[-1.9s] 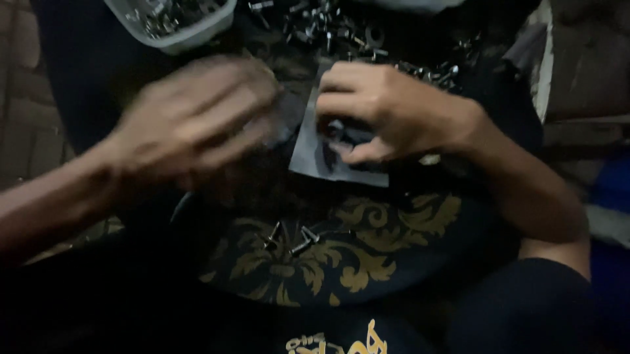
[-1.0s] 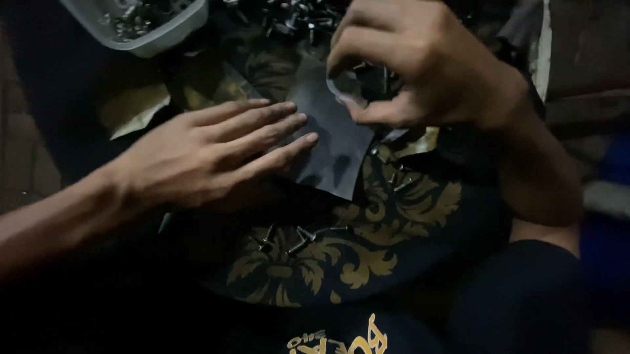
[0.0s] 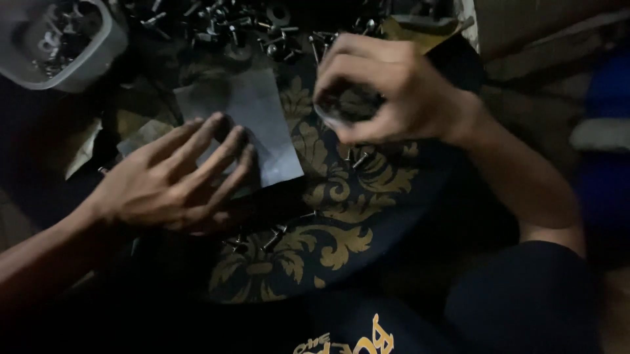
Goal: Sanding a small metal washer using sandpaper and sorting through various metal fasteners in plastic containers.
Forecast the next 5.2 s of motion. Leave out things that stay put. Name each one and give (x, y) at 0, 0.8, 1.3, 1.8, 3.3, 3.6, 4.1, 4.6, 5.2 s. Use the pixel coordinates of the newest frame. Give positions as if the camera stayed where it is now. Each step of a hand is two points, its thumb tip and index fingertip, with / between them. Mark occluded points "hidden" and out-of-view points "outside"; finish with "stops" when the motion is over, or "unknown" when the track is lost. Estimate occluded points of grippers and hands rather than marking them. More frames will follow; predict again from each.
sandpaper sheet, grey with yellow back: (241, 128) (263, 157) (209, 166) (209, 166) (209, 166) (209, 166) (209, 166) (207, 175) (206, 164)
flat metal washer: (330, 114) hidden hidden hidden hidden hidden hidden (264, 106) (259, 118)
left hand: (244, 218)/(253, 151) (265, 174)/(282, 129) (264, 74)/(276, 61) (250, 42)/(268, 24) unknown
right hand: (326, 111)/(324, 85) (311, 45)/(315, 22) (338, 76)/(322, 69) (336, 70)/(319, 70) (301, 40)/(304, 17) (294, 29)/(301, 20) (298, 14)/(305, 11) (266, 114)/(250, 90) (264, 90)/(253, 77)

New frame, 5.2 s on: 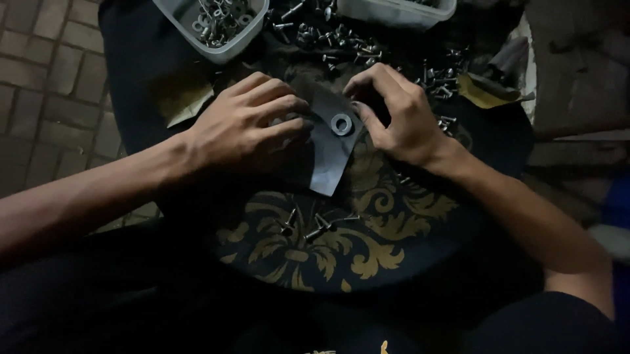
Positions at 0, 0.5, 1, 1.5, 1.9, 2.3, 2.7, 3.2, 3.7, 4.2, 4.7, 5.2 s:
sandpaper sheet, grey with yellow back: (320, 138) (333, 119) (331, 125) (328, 118) (326, 115) (311, 98) (313, 113) (295, 112) (308, 117) (318, 122) (319, 126) (313, 126)
flat metal washer: (341, 124) (351, 117) (346, 111) (344, 109) (337, 87) (312, 134) (316, 107) (313, 105) (297, 127) (313, 90) (305, 111) hidden
left hand: (299, 140)/(307, 123) (292, 125)/(298, 91) (294, 136)/(307, 92) (289, 122)/(285, 87) (294, 146)/(306, 74) (292, 163)/(305, 73) (292, 164)/(306, 77) (291, 163)/(302, 78) stops
right hand: (352, 103)/(349, 90) (350, 108)/(356, 91) (347, 120)/(342, 103) (346, 115)/(342, 110) (343, 113)/(328, 102) (320, 166)/(315, 130) (328, 129)/(314, 113) (320, 185)/(313, 115) (327, 216)/(301, 125) (330, 101)/(304, 89) (320, 110)/(304, 105) (319, 115)/(304, 104)

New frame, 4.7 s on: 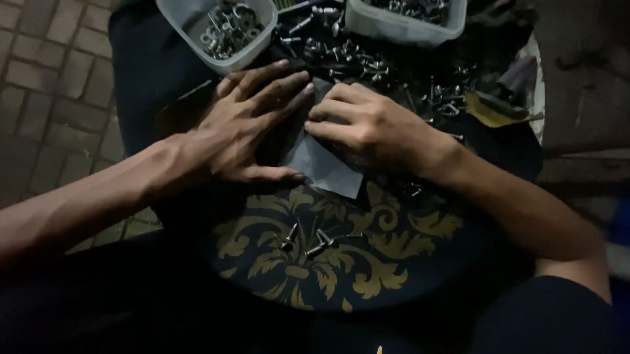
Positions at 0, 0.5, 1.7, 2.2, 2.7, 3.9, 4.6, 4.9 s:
right hand: (326, 125)/(310, 120) (325, 130)/(311, 119) (331, 120)/(310, 115) (324, 128)/(307, 122) (334, 112)/(313, 106) (337, 149)/(316, 145) (361, 144)/(341, 140) (357, 137)/(337, 139)

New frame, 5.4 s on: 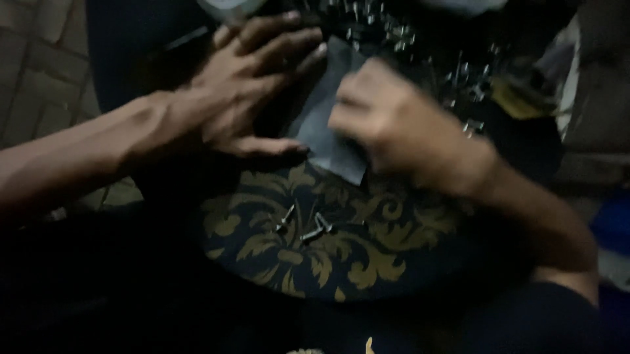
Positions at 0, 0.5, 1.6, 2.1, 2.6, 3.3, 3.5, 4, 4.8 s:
sandpaper sheet, grey with yellow back: (332, 113) (340, 107) (345, 116) (346, 111) (345, 120) (341, 118) (343, 105) (335, 112) (340, 110)
flat metal washer: hidden hidden (332, 75) (313, 110) (320, 91) (332, 61) (301, 125) (329, 74) (328, 97)
right hand: (346, 119)/(336, 118) (329, 125)/(317, 118) (337, 93)/(327, 81) (320, 125)/(321, 111) (325, 106)/(321, 92) (320, 109)/(330, 60) (314, 147)/(305, 107) (317, 130)/(324, 70) (322, 119)/(328, 96)

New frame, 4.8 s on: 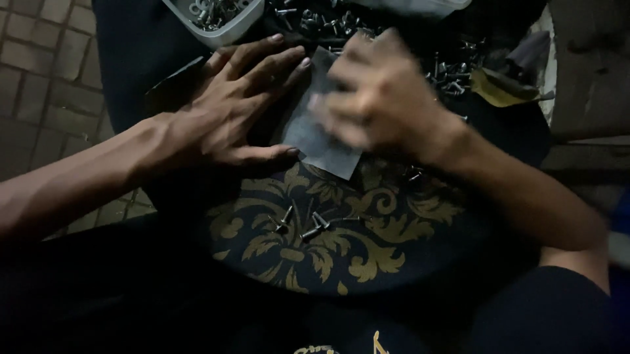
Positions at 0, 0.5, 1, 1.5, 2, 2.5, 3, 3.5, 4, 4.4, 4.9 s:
flat metal washer: (316, 105) (298, 131) (325, 101) (336, 92) (330, 118) (332, 100) (328, 81) outside (340, 71) (354, 70) (355, 87)
left hand: (290, 152)/(309, 63) (288, 151)/(307, 64) (288, 150)/(308, 66) (288, 152)/(309, 67) (287, 152)/(309, 65) (287, 148)/(306, 62) (327, 88)/(327, 92) (305, 5)/(336, 19) (297, 39)/(337, 78) (307, 27)/(352, 73) (316, 72)/(357, 77)
right hand: (312, 126)/(316, 105) (313, 137)/(314, 111) (316, 126)/(325, 100) (336, 111)/(341, 96) (337, 124)/(336, 109) (336, 98)/(322, 80) (345, 69)/(343, 54) (368, 85)/(366, 46) (373, 105)/(376, 45) (369, 112)/(384, 42) (355, 106)/(361, 54)

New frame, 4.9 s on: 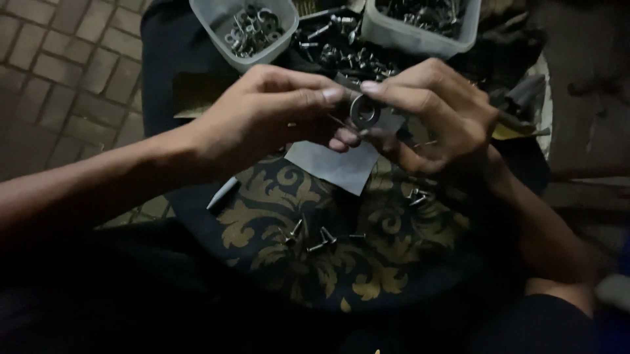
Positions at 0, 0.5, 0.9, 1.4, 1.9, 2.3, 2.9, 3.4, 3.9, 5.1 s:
sandpaper sheet, grey with yellow back: (341, 152) (341, 152) (341, 152) (403, 28) (375, 75) (366, 78) (360, 95) (359, 122) (357, 107) (346, 145)
flat metal washer: (365, 111) (358, 114) (329, 102) (332, 90) (332, 75) (329, 73) (326, 71) (323, 68) (324, 74) (326, 99)
left hand: (333, 97)/(367, 103) (340, 108)/(367, 115) (323, 94)/(336, 95) (312, 74)/(336, 89) (305, 58)/(348, 66) (310, 66)/(339, 67) (322, 68)/(335, 80) (301, 49)/(322, 64) (300, 41)/(329, 70) (318, 90)/(331, 89)
right hand: (365, 128)/(372, 84) (357, 130)/(366, 92) (345, 120)/(371, 65) (419, 54)/(428, 31) (363, 100)/(349, 95) (344, 114)/(342, 119) (338, 125)/(340, 133) (350, 128)/(342, 126) (330, 135)/(326, 128) (366, 96)/(363, 66)

